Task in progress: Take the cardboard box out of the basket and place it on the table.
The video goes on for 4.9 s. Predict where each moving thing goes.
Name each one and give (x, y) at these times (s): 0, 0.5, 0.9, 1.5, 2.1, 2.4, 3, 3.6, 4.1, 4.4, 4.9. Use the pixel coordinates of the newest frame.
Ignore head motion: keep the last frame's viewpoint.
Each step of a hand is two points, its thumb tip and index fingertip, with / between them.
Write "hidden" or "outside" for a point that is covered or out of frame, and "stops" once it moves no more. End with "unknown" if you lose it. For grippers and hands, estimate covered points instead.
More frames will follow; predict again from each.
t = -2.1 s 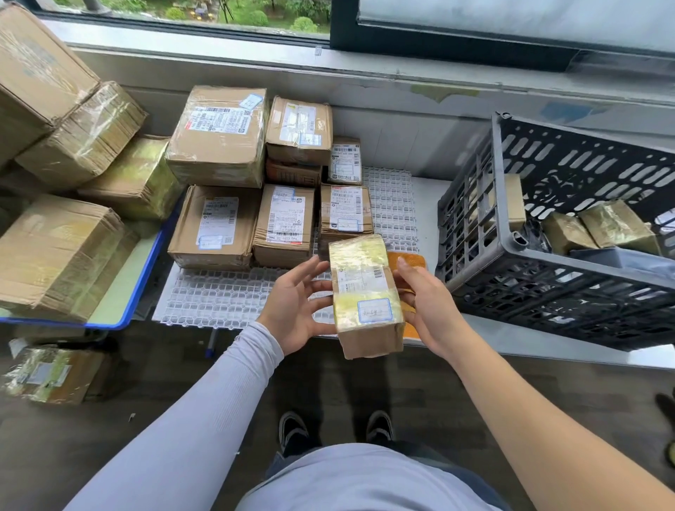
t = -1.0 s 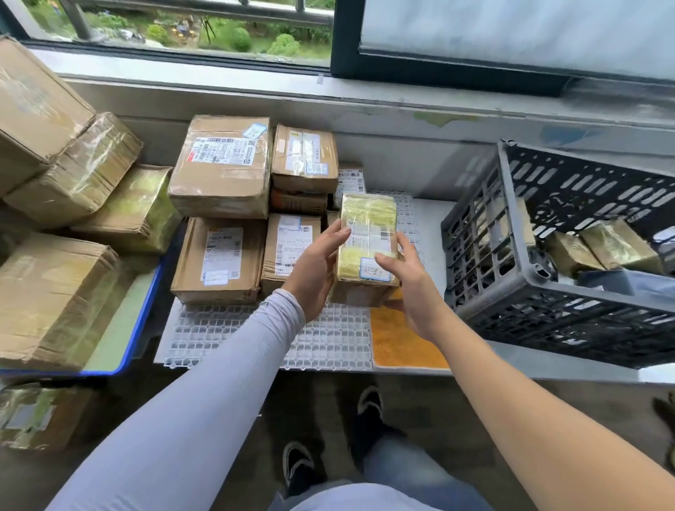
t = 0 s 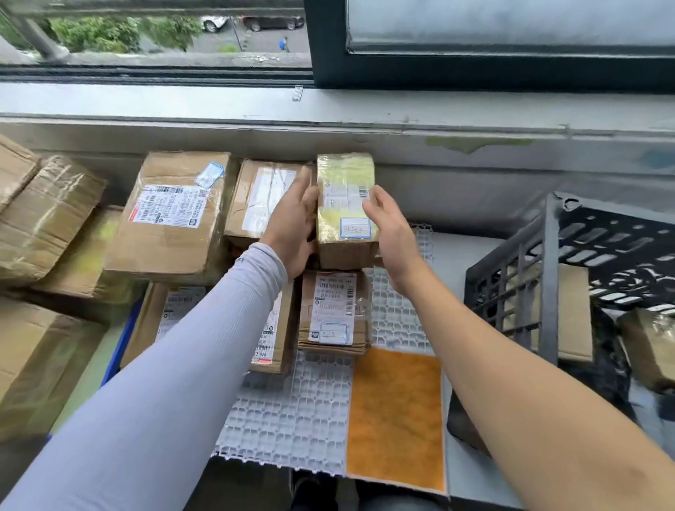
small brown labeled box: (564, 311) (564, 311) (564, 311) (564, 311) (564, 311) (564, 311) (564, 311) (564, 311) (582, 307) (568, 305) (657, 295)
left hand: (310, 168)/(336, 189) (344, 253)/(325, 201) (332, 244)/(326, 194) (349, 256)/(341, 198) (592, 345)/(589, 251) (655, 385)/(639, 289) (568, 382)/(567, 293) (599, 338)/(606, 296) (653, 369)/(624, 336) (627, 365)/(600, 301) outside
right hand: (369, 210)/(367, 198) (347, 244)/(367, 192) (337, 236)/(362, 185) (345, 239)/(365, 195) (593, 310)/(638, 245) (655, 358)/outside (600, 366)/(628, 291) (623, 376)/(661, 303) (646, 374)/outside (645, 379)/outside outside

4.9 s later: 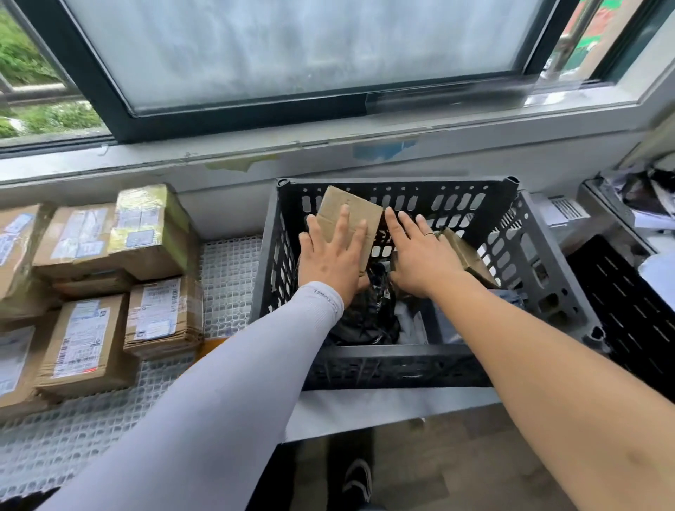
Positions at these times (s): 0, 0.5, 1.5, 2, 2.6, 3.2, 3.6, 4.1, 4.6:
small brown labeled box: (347, 227) (262, 169) (92, 320) (85, 326) (81, 332) (72, 312) (62, 310) (85, 318) (86, 317)
left hand: (370, 276)/(361, 216) (306, 226)/(273, 149) (112, 356)/(88, 310) (55, 353)/(75, 305) outside/(48, 304) outside/(33, 289) outside/(19, 298) (39, 318)/(53, 317) (76, 358)/(63, 307)
right hand: (390, 269)/(391, 205) (322, 221)/(312, 146) (122, 344)/(111, 292) (100, 319)/(115, 293) (89, 283)/(102, 297) (93, 291)/(100, 283) (89, 276)/(94, 285) (117, 334)/(121, 297) (103, 327)/(110, 282)

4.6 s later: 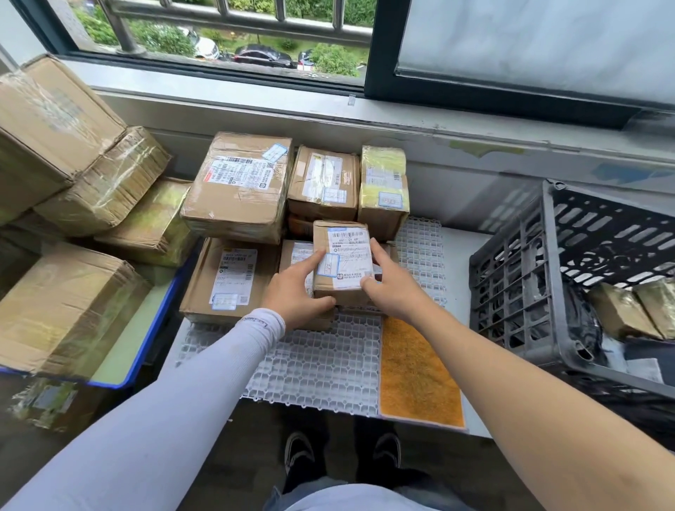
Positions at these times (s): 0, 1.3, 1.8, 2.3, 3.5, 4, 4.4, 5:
small brown labeled box: (342, 262) (346, 158) (336, 144) (341, 150) (336, 155) stops
left hand: (334, 298)/(323, 246) (324, 184)/(321, 139) (313, 163)/(312, 122) (335, 164)/(329, 122) outside outside outside outside
right hand: (362, 277)/(368, 236) (342, 195)/(363, 144) (330, 171)/(351, 124) (341, 176)/(365, 133) outside outside outside outside

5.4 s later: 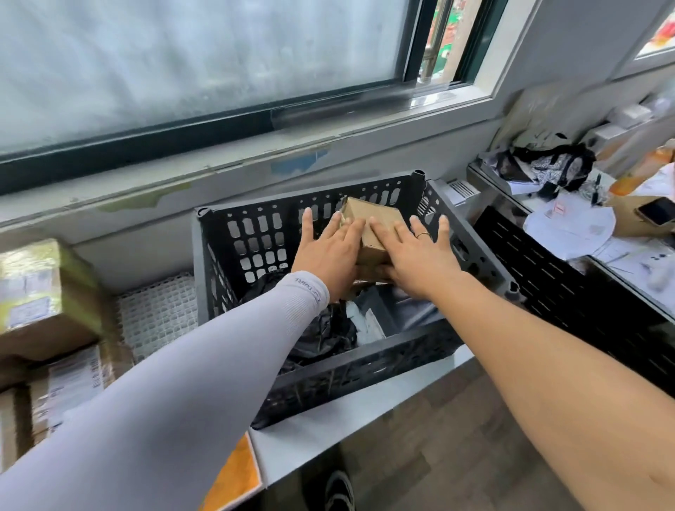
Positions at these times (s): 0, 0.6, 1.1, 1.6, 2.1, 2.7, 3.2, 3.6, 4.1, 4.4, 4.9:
brown box with taped ends: (371, 232) (301, 189) (89, 191) outside (5, 413) (1, 422) (14, 428) outside outside outside outside
left hand: (357, 257)/(358, 211) (269, 233)/(252, 165) (20, 261)/outside outside outside outside outside outside outside outside outside
right hand: (381, 257)/(375, 210) (304, 227)/(279, 161) (63, 244)/outside outside outside outside outside outside outside outside outside

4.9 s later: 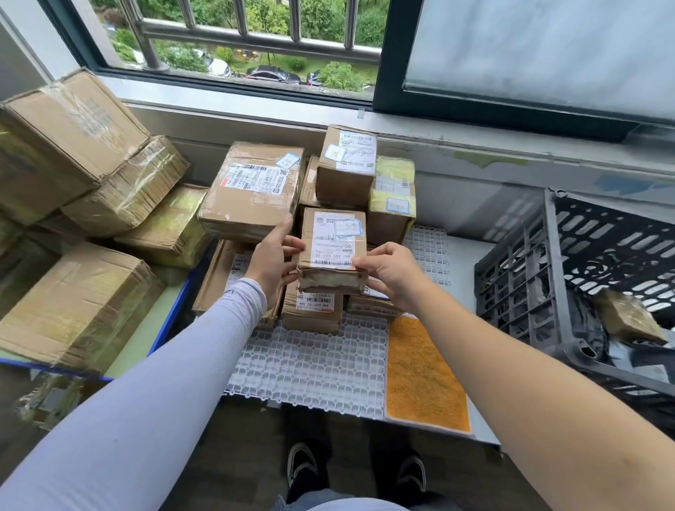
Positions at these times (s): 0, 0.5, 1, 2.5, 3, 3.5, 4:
brown box with taped ends: (333, 250) (327, 261) (327, 260) (266, 161) (279, 149) (295, 141) (294, 133)
left hand: (291, 218)/(302, 249) (320, 294)/(307, 247) (314, 285)/(310, 246) (248, 191)/(240, 147) (258, 172)/(256, 134) (275, 159)/(275, 125) (290, 153)/(282, 116)
right hand: (351, 265)/(366, 259) (324, 306)/(343, 246) (338, 288)/(346, 247) (284, 190)/(287, 146) (288, 175)/(296, 136) (309, 164)/(307, 132) (292, 159)/(308, 125)

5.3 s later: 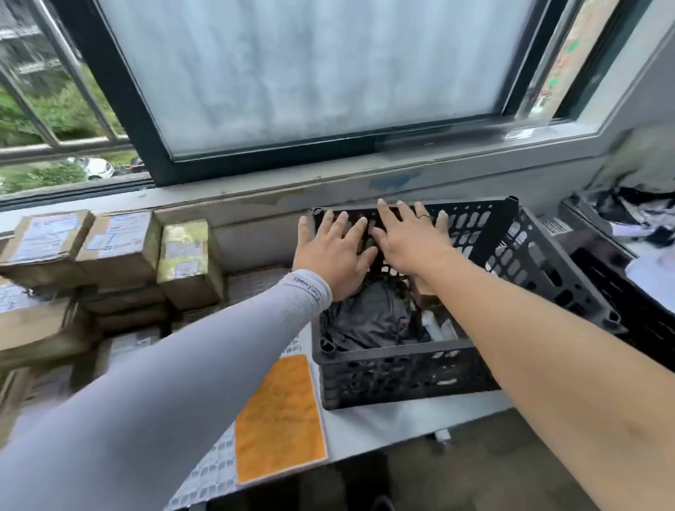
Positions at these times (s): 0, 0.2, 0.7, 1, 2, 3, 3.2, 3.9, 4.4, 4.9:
small flat taped box: (424, 289) (424, 289) (429, 289) (425, 287) (427, 276) (277, 196) (192, 213) (126, 337) (145, 363) (144, 357)
left hand: (374, 246)/(361, 216) (419, 258)/(407, 230) (437, 293)/(426, 262) (442, 299)/(428, 265) (454, 287)/(441, 258) (311, 221)/(283, 173) (215, 237)/(184, 192) (120, 366)/(101, 328) (124, 398)/(112, 357) (104, 393)/(103, 348)
right hand: (375, 226)/(381, 199) (424, 244)/(423, 217) (436, 292)/(434, 260) (434, 298)/(438, 258) (463, 280)/(464, 242) (335, 222)/(325, 168) (256, 235)/(245, 182) (126, 342)/(130, 303) (125, 386)/(137, 350) (130, 373)/(125, 351)

